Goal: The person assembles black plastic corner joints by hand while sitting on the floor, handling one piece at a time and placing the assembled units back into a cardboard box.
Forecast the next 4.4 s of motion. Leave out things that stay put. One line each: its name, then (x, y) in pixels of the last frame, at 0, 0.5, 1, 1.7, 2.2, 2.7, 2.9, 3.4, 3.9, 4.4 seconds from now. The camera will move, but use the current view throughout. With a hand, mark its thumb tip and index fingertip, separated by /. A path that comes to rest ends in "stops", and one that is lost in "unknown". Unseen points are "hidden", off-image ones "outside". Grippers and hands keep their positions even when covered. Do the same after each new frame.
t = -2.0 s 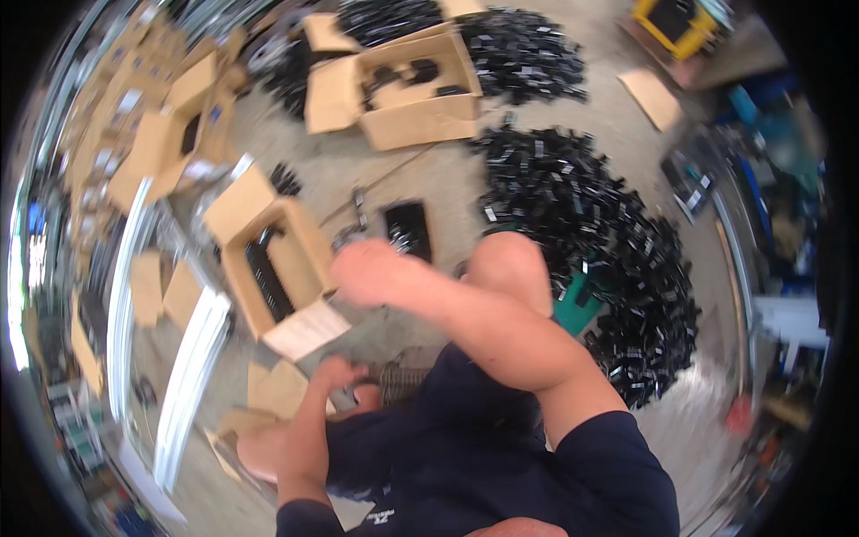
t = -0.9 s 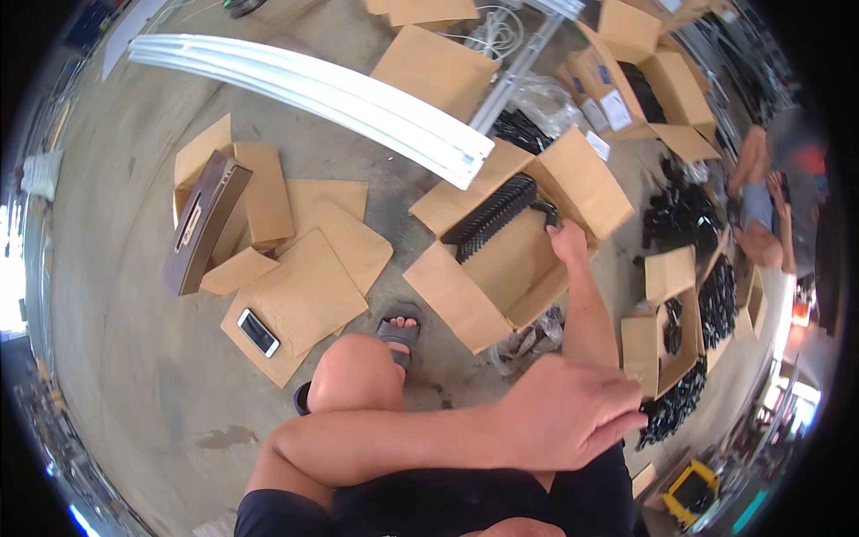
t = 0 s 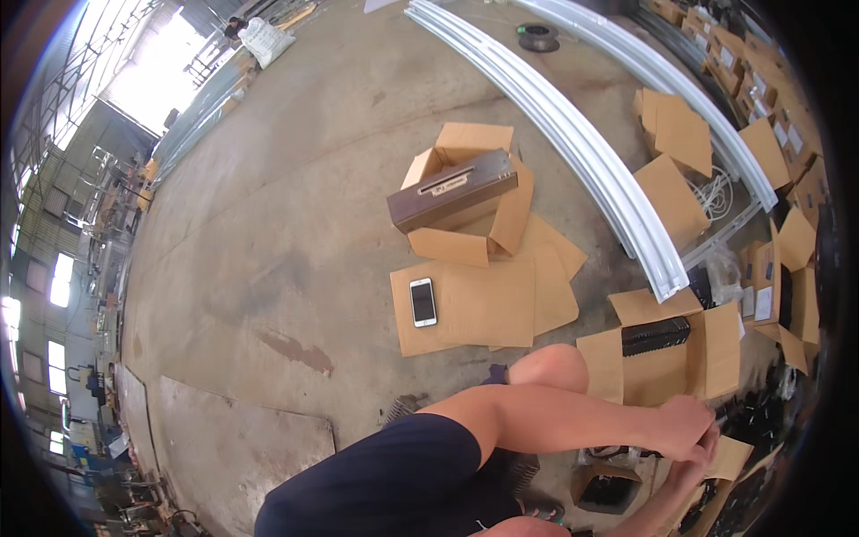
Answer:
black plastic corner joint: (682, 400) (692, 471) (668, 499) (690, 474) (690, 479) (693, 476) (695, 479) (676, 496) (675, 496) (684, 489)
left hand: (694, 457)/(690, 435) (678, 492)/(676, 486) (670, 497)/(660, 497) (684, 481)/(693, 473) (678, 494)/(687, 487) (678, 489)/(678, 486) (679, 493)/(679, 491) (654, 505)/(663, 491) (655, 503)/(665, 490) (655, 498)/(669, 484)
right hand: (704, 428)/(701, 421) (680, 507)/(683, 498) (679, 517)/(691, 505) (673, 490)/(690, 478) (672, 487)/(682, 478) (678, 492)/(690, 486) (686, 502)/(703, 491) (679, 503)/(684, 490) (682, 500)/(693, 492) (666, 497)/(686, 489)

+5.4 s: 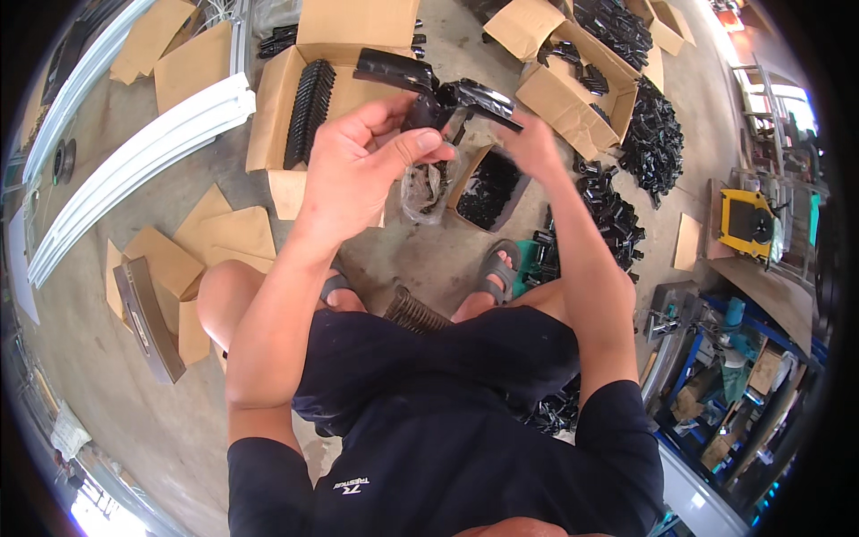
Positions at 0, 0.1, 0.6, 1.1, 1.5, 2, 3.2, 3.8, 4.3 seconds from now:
black plastic corner joint: (432, 98) (425, 89) (372, 85) (402, 119) (438, 140) (450, 148) (454, 147) (463, 142) (461, 141)
left hand: (430, 134)/(432, 110) (421, 126)/(422, 98) (377, 122)/(362, 88) (391, 141)/(382, 104) (416, 169)/(410, 138) (426, 179)/(422, 150) (433, 178)/(429, 148) (454, 178)/(449, 143) (447, 174)/(444, 135)
right hand: (498, 131)/(501, 132) (494, 159)/(496, 160) (483, 176)/(481, 180) (500, 130)/(502, 126) (492, 164)/(492, 150) (463, 163)/(461, 158) (472, 161)/(467, 156) (482, 176)/(487, 118) (475, 169)/(471, 137)

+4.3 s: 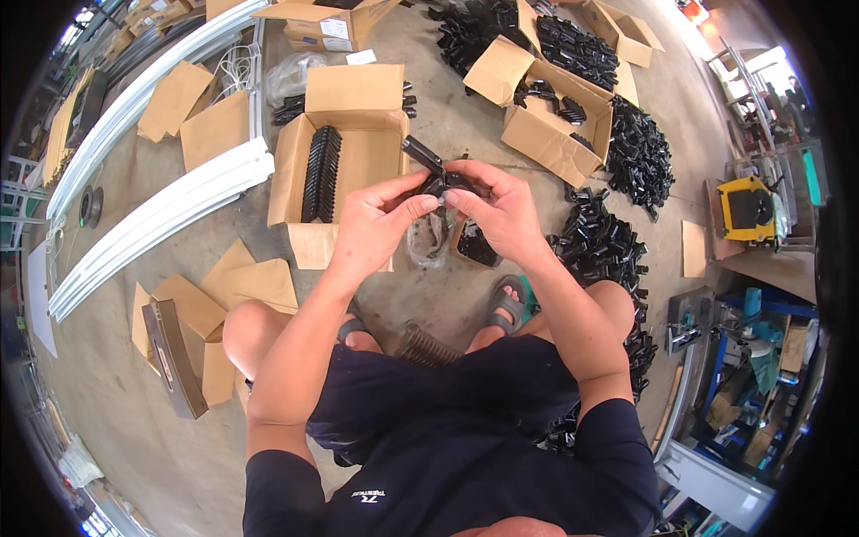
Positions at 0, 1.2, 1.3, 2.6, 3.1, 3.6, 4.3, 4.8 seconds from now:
black plastic corner joint: (438, 175) (439, 181) (441, 183) (370, 130) (364, 124) (400, 119) (447, 151) (455, 163)
left hand: (429, 202)/(425, 173) (426, 205)/(421, 181) (427, 206)/(422, 184) (359, 147)/(363, 133) (353, 141)/(360, 128) (383, 141)/(393, 121) (434, 178)/(427, 139) (452, 191)/(450, 182)
right hand: (451, 194)/(445, 171) (465, 207)/(465, 160) (465, 208)/(466, 161) (426, 239)/(426, 236) (419, 227)/(416, 222) (477, 141)/(468, 126) (494, 192)/(516, 144) (492, 212)/(519, 147)

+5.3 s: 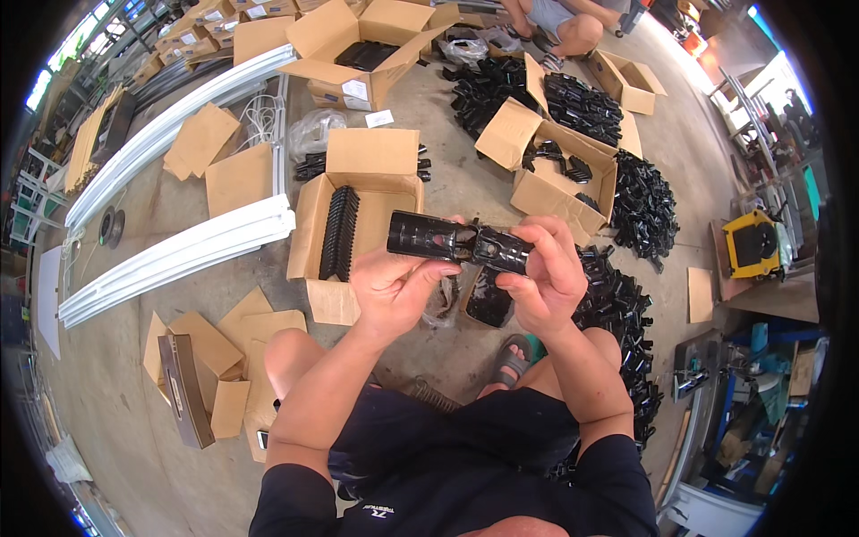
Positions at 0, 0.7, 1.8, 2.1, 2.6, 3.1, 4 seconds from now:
black plastic corner joint: (460, 243) (465, 234) (471, 224) (448, 207) (455, 208) stops
left hand: (455, 266)/(454, 249) (456, 260)/(457, 241) (459, 249)/(454, 226) (433, 224)/(444, 209) (445, 229)/(444, 204) (449, 229)/(446, 207) (451, 232)/(447, 213)
right hand: (488, 281)/(515, 230) (493, 270)/(517, 223) (515, 255)/(521, 208) (503, 221)/(497, 205) (470, 221)/(469, 207) (471, 220)/(471, 209) (473, 223)/(470, 216)

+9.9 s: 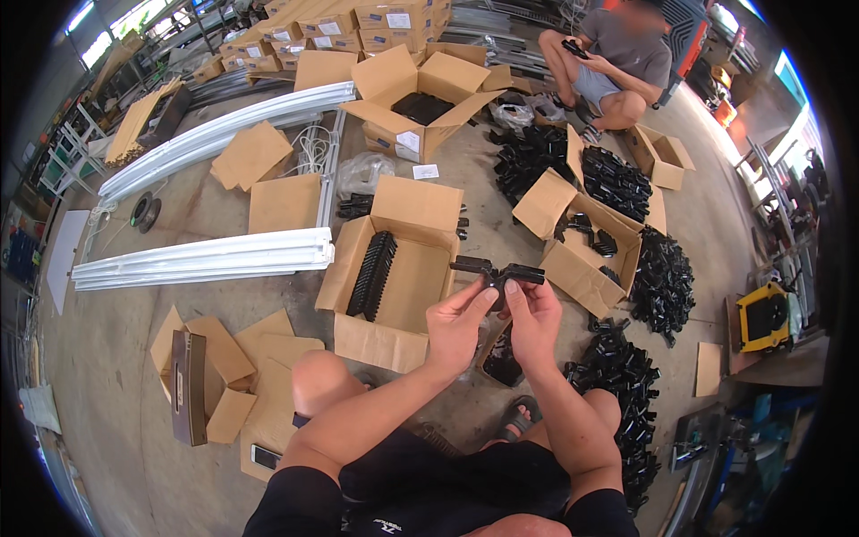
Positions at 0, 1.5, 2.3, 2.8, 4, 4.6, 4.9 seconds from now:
black plastic corner joint: (498, 277) (488, 311) (487, 312) (481, 306) (473, 300) stops
left hand: (491, 293)/(490, 273) (475, 321)/(487, 299) (483, 329)/(482, 286) (477, 320)/(449, 256) (475, 317)/(477, 293) stops
right hand: (512, 283)/(509, 277) (486, 327)/(505, 308) (487, 332)/(506, 310) (484, 324)/(502, 302) (483, 315)/(483, 292) stops

